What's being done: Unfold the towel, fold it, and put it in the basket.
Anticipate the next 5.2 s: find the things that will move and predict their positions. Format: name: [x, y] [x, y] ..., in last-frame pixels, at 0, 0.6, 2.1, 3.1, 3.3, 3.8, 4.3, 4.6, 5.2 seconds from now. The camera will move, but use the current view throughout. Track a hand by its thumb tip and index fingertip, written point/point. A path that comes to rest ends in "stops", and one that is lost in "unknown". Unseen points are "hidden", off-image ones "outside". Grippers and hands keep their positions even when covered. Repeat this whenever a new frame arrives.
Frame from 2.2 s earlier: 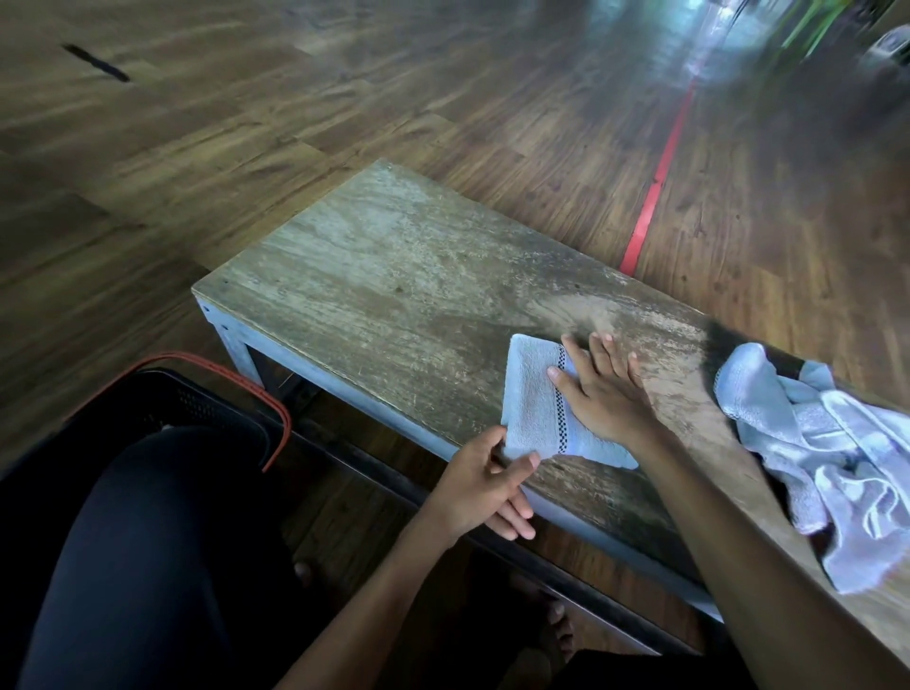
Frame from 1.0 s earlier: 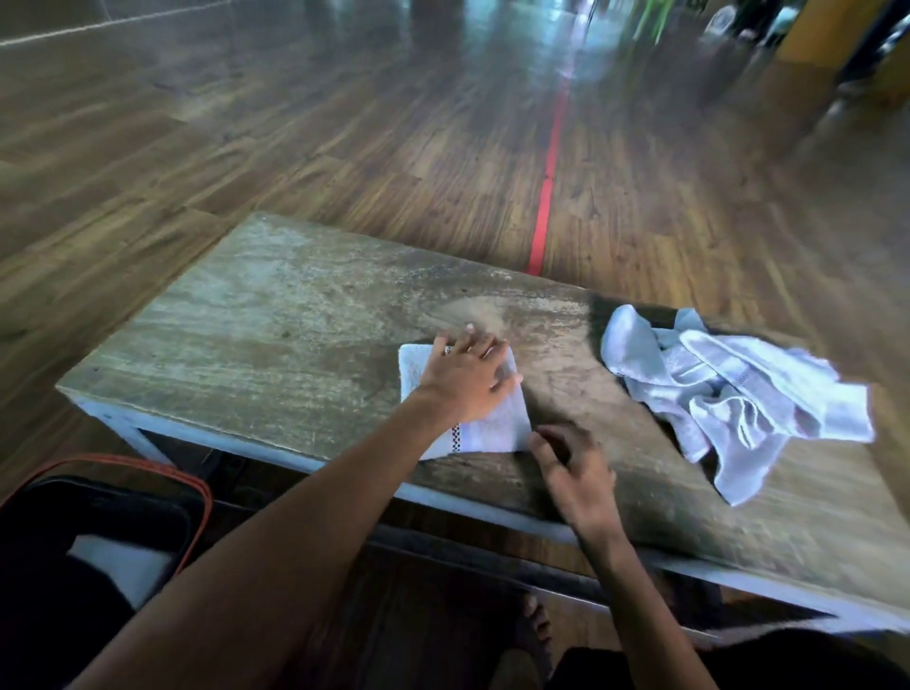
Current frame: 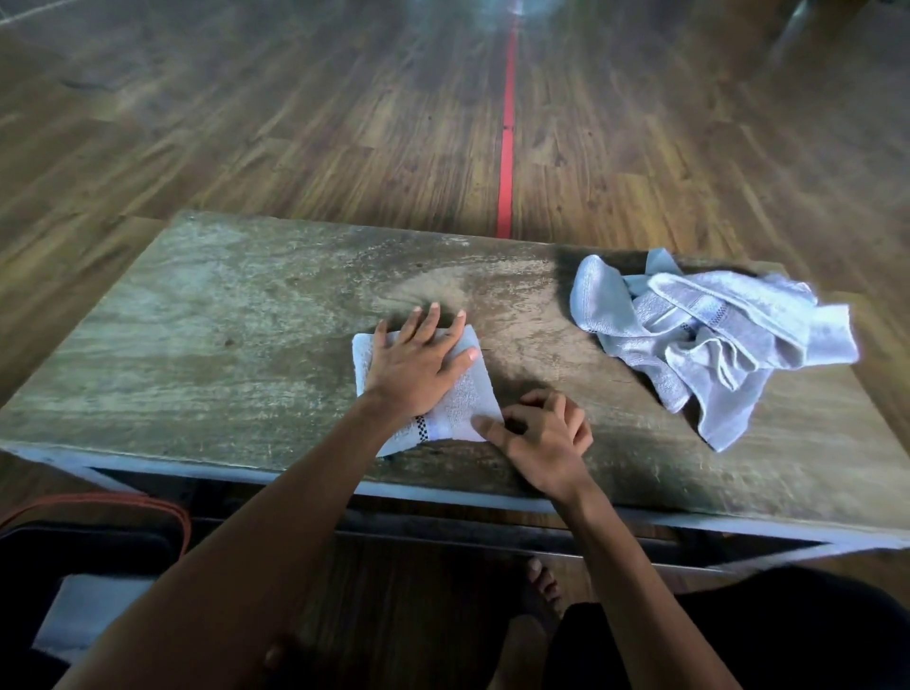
white towel with checkered stripe: [424, 388] [414, 386] [425, 387] [291, 333] outside outside outside [50, 634] [75, 637]
left hand: [471, 350]/[463, 310] [407, 390]/[386, 350] [378, 374]/[342, 350] [180, 334]/[154, 263] outside outside outside [9, 688]/outside [37, 687]/outside
right hand: [475, 413]/[492, 438] [421, 383]/[433, 337] [462, 358]/[485, 376] [371, 251]/[344, 225] [94, 288]/[48, 248] outside outside [55, 580]/[21, 585] [90, 584]/[60, 587]

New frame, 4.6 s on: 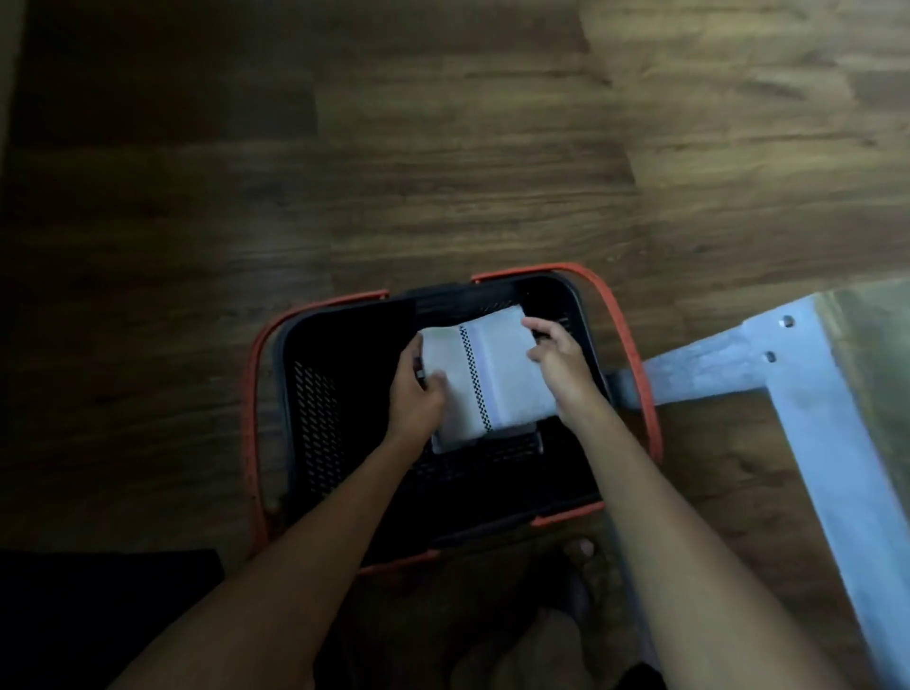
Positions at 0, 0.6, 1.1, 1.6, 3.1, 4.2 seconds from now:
left hand: [438, 370]/[419, 333] [432, 373]/[410, 342] [461, 388]/[432, 346] [437, 376]/[423, 341] unknown
right hand: [532, 352]/[518, 322] [520, 366]/[509, 339] [482, 374]/[510, 339] [498, 376]/[519, 340] unknown

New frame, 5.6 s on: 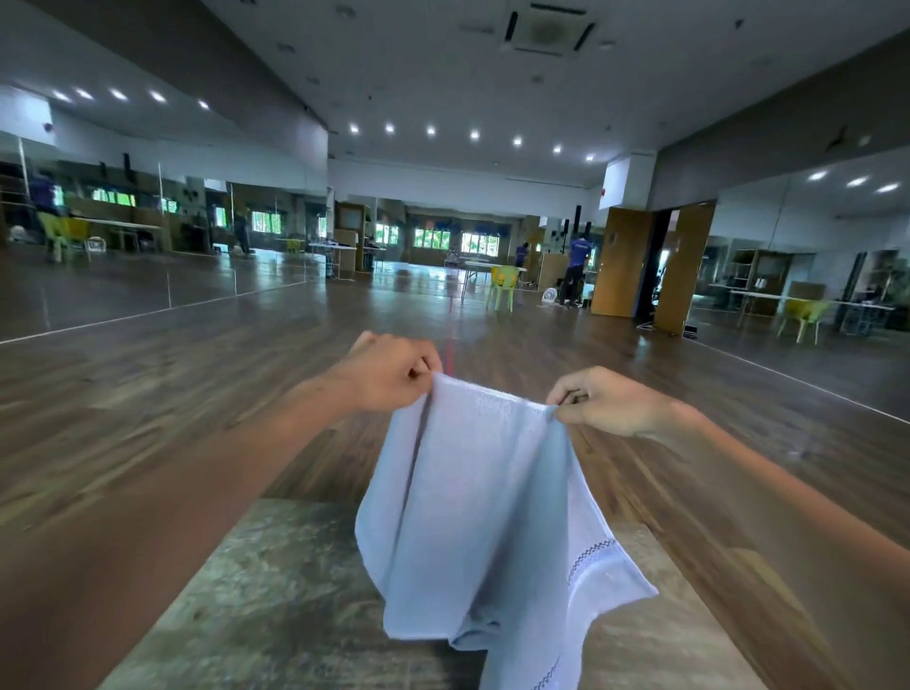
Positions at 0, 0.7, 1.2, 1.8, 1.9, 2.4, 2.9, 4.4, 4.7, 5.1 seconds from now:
white towel with checkered stripe: [483, 519] [442, 510] [406, 443] [468, 479] [470, 486] [432, 496] [491, 521] [461, 507] [444, 491] [470, 435]
left hand: [433, 370]/[442, 369] [461, 337]/[456, 341] [430, 222]/[420, 232] [452, 308]/[442, 304] [440, 303]/[429, 296] [441, 271]/[438, 281] [467, 342]/[460, 343] [481, 277]/[469, 294] [408, 250]/[394, 273] [331, 154]/[322, 181]
right hand: [550, 415]/[543, 418] [489, 338]/[482, 347] [476, 320]/[499, 320] [479, 307]/[490, 304] [496, 315]/[509, 314] [510, 336]/[553, 337] [494, 331]/[510, 334] [502, 358]/[505, 362] [548, 416]/[544, 419] [597, 213]/[614, 228]

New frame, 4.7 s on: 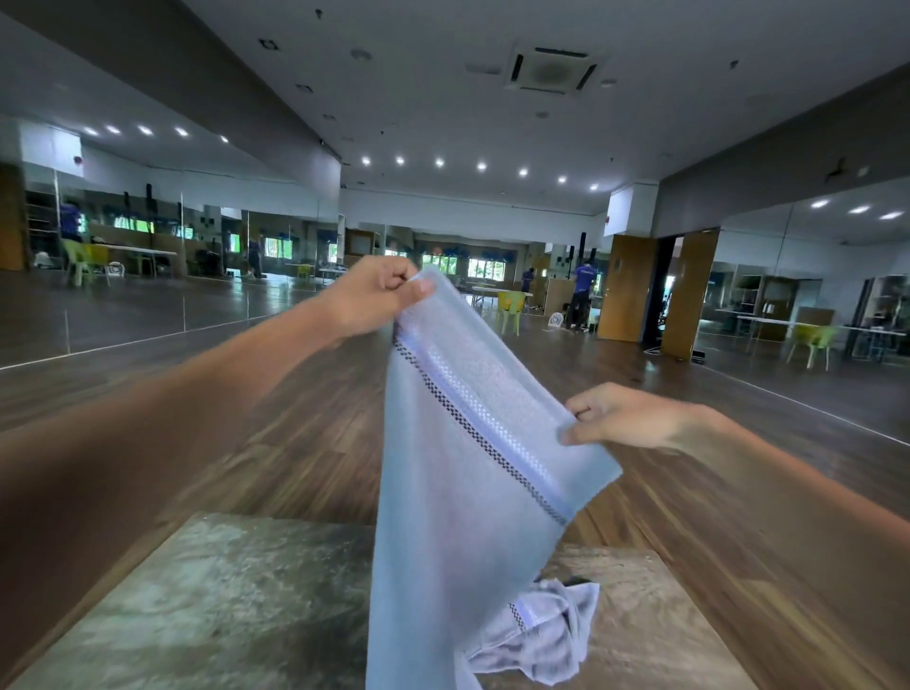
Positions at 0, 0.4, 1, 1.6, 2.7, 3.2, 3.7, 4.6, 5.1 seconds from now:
white towel with checkered stripe: [462, 505] [485, 455] [465, 413] [483, 464] [445, 433] outside outside outside outside
left hand: [430, 287]/[416, 306] [363, 203]/[354, 226] [352, 160]/[336, 173] [359, 228]/[345, 230] [291, 269]/[305, 275] outside [322, 643]/[326, 650] [344, 635]/[348, 628] [344, 633]/[340, 638]
right hand: [557, 438]/[553, 441] [599, 255]/[614, 267] [667, 197]/[655, 206] [617, 253]/[619, 250] [607, 280]/[606, 276] [584, 656]/[571, 656] [541, 622]/[527, 622] [504, 578]/[500, 581] [501, 569]/[496, 568]

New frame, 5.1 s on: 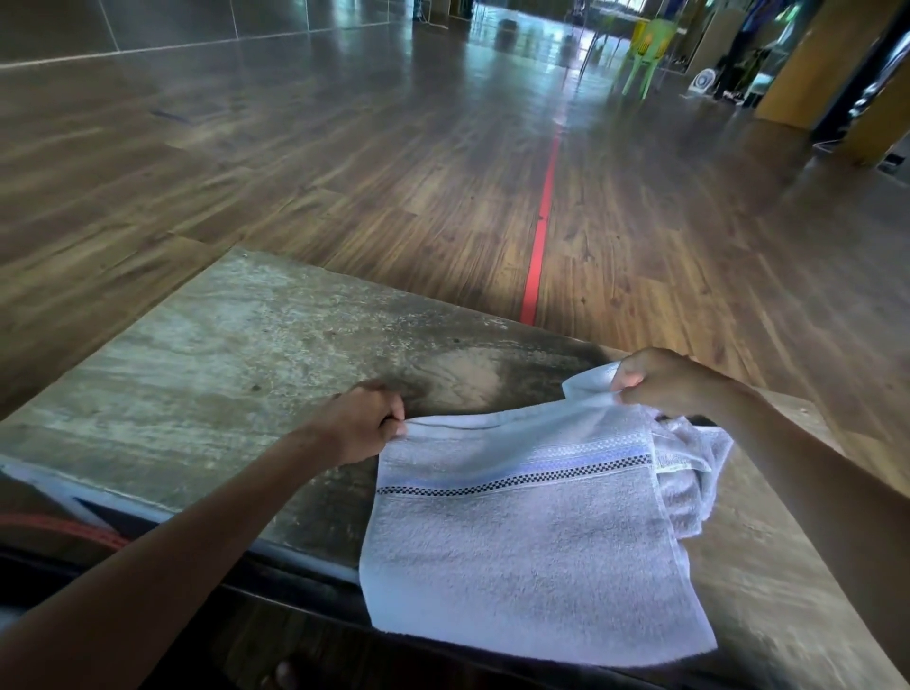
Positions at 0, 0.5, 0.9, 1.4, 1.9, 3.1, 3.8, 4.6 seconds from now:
white towel with checkered stripe: [526, 534] [527, 517] [582, 355] [660, 436] [482, 371] [402, 510] [411, 464] [415, 452]
left hand: [403, 421]/[398, 426] [371, 372]/[369, 372] [332, 116]/[342, 126] outside/[327, 43] [269, 104]/[286, 115] [194, 613]/[195, 609] [281, 398]/[290, 396] [302, 389]/[304, 389]
right hand: [618, 394]/[611, 391] [712, 404]/[689, 389] outside outside [781, 216]/[778, 212] [567, 648]/[554, 645] [528, 415]/[524, 422] [528, 412]/[520, 414]

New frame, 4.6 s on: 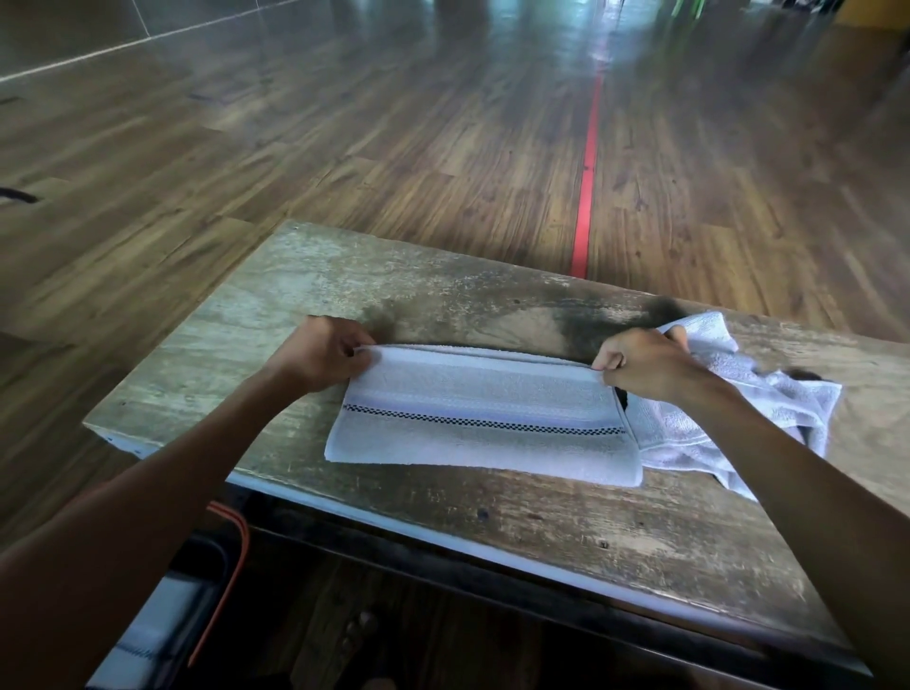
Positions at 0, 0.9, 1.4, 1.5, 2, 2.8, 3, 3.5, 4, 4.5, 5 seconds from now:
white towel with checkered stripe: [486, 415] [473, 459] [467, 457] [466, 457] [467, 459] [466, 440] [465, 438] [464, 437] [464, 255] [465, 407] [465, 404]
left hand: [369, 357]/[371, 356] [428, 386]/[420, 396] [428, 381]/[419, 390] [427, 385]/[417, 388] [429, 390]/[422, 396] [418, 361]/[415, 372] [419, 361]/[412, 366] [352, 370]/[350, 365] [312, 253]/[312, 242] [324, 474]/[330, 451] [444, 461]/[443, 449]
right hand: [604, 371]/[595, 374] [493, 396]/[489, 393] [492, 394]/[495, 395] [491, 398]/[495, 393] [488, 400]/[489, 391] [500, 372]/[501, 379] [493, 376]/[506, 378] [570, 393]/[572, 386] [622, 276]/[612, 265] [623, 463]/[605, 450] [519, 450]/[505, 439]

